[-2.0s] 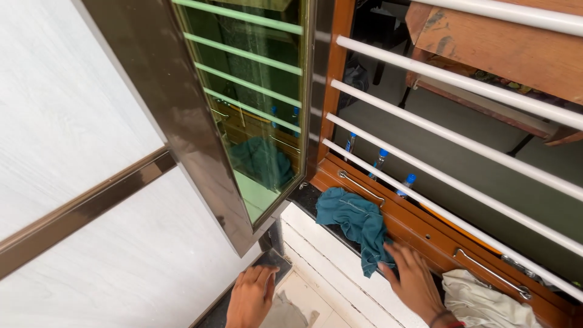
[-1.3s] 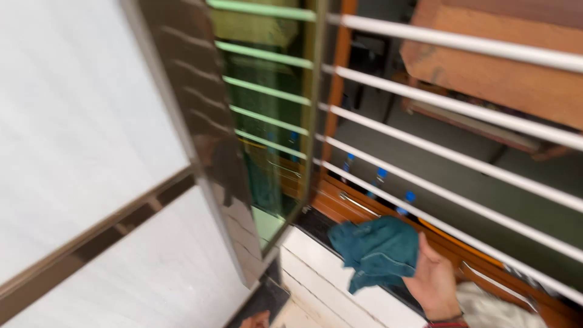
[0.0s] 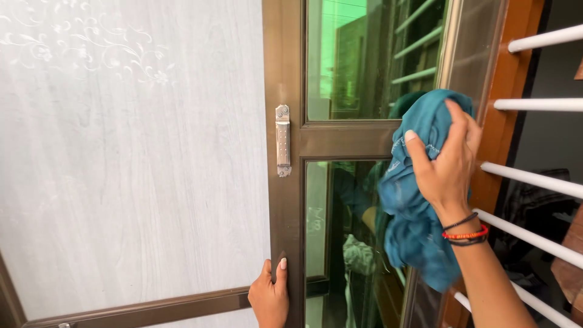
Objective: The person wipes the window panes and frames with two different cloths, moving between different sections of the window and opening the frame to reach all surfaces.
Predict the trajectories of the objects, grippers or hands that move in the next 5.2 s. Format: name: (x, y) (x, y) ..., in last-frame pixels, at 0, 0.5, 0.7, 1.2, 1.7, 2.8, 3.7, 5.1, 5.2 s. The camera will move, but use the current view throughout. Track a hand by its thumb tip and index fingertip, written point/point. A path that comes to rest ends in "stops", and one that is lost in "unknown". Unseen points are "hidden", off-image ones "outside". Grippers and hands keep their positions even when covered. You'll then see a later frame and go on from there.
teal cloth: (417, 190) (368, 182) (334, 196) (435, 202) (346, 194) (338, 123) outside outside outside
brown-framed window shutter with green glass: (360, 139) (364, 136) (362, 137) (364, 136) (373, 143) (378, 104) (384, 42) outside outside
left hand: (282, 260)/(279, 271) (279, 257)/(273, 259) (278, 257)/(272, 257) (284, 252)/(275, 255) (264, 121)/(256, 107) (233, 59)/(232, 66) outside outside outside
right hand: (409, 136)/(446, 107) (306, 141)/(314, 109) (305, 148)/(309, 111) (418, 141)/(433, 112) (296, 146)/(291, 119) (250, 109)/(254, 100) outside outside outside

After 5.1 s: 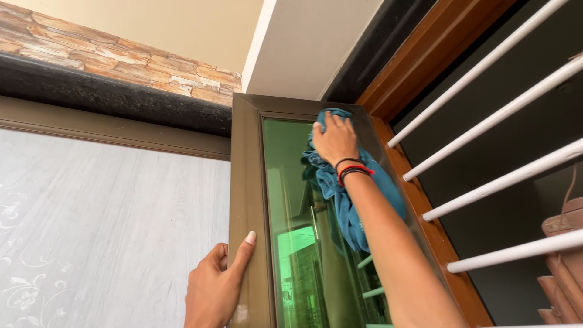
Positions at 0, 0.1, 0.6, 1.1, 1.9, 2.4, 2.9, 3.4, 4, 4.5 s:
teal cloth: (351, 182) (342, 182) (345, 204) (399, 273) (395, 326) (343, 232) (328, 300) outside outside outside
brown-framed window shutter with green glass: (323, 237) (322, 237) (323, 258) (322, 276) (318, 310) (327, 287) outside outside outside outside
left hand: (251, 237)/(243, 272) (248, 236)/(242, 269) (245, 242)/(237, 278) (237, 276)/(203, 273) outside/(208, 311) outside/(219, 309) outside/(206, 322) outside/(201, 317) outside/(187, 324) outside
right hand: (320, 123)/(331, 111) (301, 127)/(309, 113) (322, 144)/(327, 129) (368, 204)/(377, 180) (353, 232)/(362, 204) (300, 165)/(300, 145) (270, 229)/(264, 197) outside (368, 244)/(393, 220) outside

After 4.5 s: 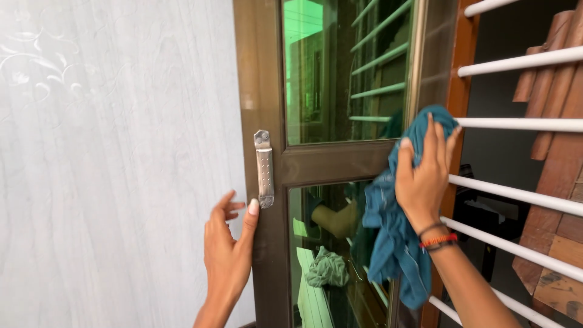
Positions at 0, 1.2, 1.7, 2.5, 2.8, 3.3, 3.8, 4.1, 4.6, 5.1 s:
teal cloth: (401, 210) (427, 245) (411, 219) (377, 268) (292, 294) (251, 285) (259, 301) outside outside outside
brown-framed window shutter with green glass: (337, 161) (337, 162) (333, 158) (334, 169) (331, 174) (304, 182) (308, 186) (329, 182) (307, 202) (308, 213)
left hand: (253, 206)/(233, 197) (234, 216)/(243, 227) (244, 210)/(245, 215) (239, 223)/(242, 229) (237, 232)/(244, 239) (191, 253)/(209, 224) (234, 269)/(204, 224) outside/(203, 278) (212, 311)/(201, 269) (218, 291)/(224, 264)
right hand: (404, 145)/(428, 119) (402, 193)/(415, 164) (393, 160)/(407, 130) (354, 215)/(374, 192) (268, 247)/(278, 220) (209, 242)/(209, 209) (213, 247)/(219, 220) (228, 301)/(229, 288) (219, 295)/(218, 267) outside/(234, 314)

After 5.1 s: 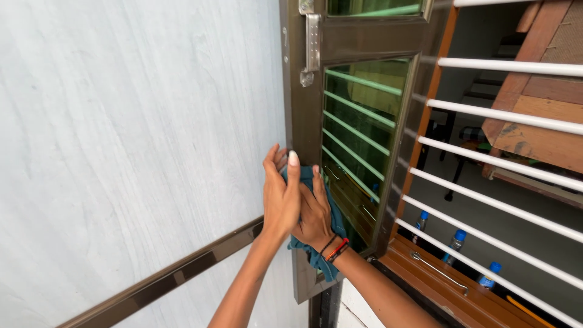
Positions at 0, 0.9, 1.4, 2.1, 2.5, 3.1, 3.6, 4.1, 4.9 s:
teal cloth: (319, 223) (399, 140) (399, 127) (397, 188) (346, 211) (341, 176) (347, 245) (351, 278) (388, 211)
brown-framed window shutter with green glass: (364, 87) (359, 83) (348, 82) (352, 119) (353, 127) (358, 140) (361, 164) (358, 160) (349, 159)
left hand: (295, 158)/(277, 146) (297, 154)/(292, 165) (293, 158)/(289, 178) (292, 158)/(289, 170) (292, 161)/(289, 170) (286, 159)/(287, 158) (288, 212)/(285, 209) (311, 271)/(301, 268) (310, 264)/(302, 258)
right hand: (282, 209)/(289, 184) (398, 94)/(415, 73) (416, 70)/(444, 54) (387, 174)/(405, 164) (315, 213)/(318, 195) (313, 152)/(323, 128) (306, 274)/(303, 266) (326, 310)/(310, 310) (401, 230)/(415, 226)

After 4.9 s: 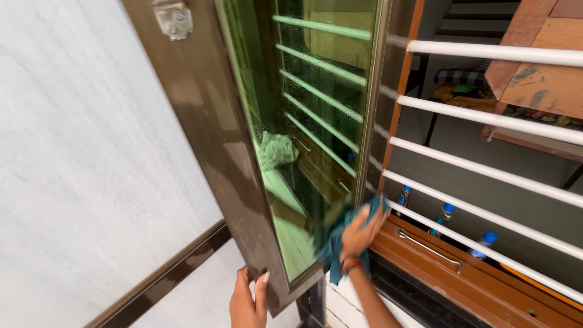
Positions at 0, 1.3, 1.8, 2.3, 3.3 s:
teal cloth: (346, 235) outside outside outside outside
white cloth: hidden outside outside outside (370, 319)
brown-framed window shutter with green glass: (291, 132) (286, 150) (296, 154) (294, 148) (311, 113)
left hand: (265, 271)/(255, 264) (271, 264)/(259, 259) (273, 260)/(261, 253) (273, 259)/(260, 253) (321, 282)/(311, 272)
right hand: (367, 207)/(382, 197) (500, 277)/(508, 259) (475, 308)/(474, 287) outside (373, 251)/(374, 243)

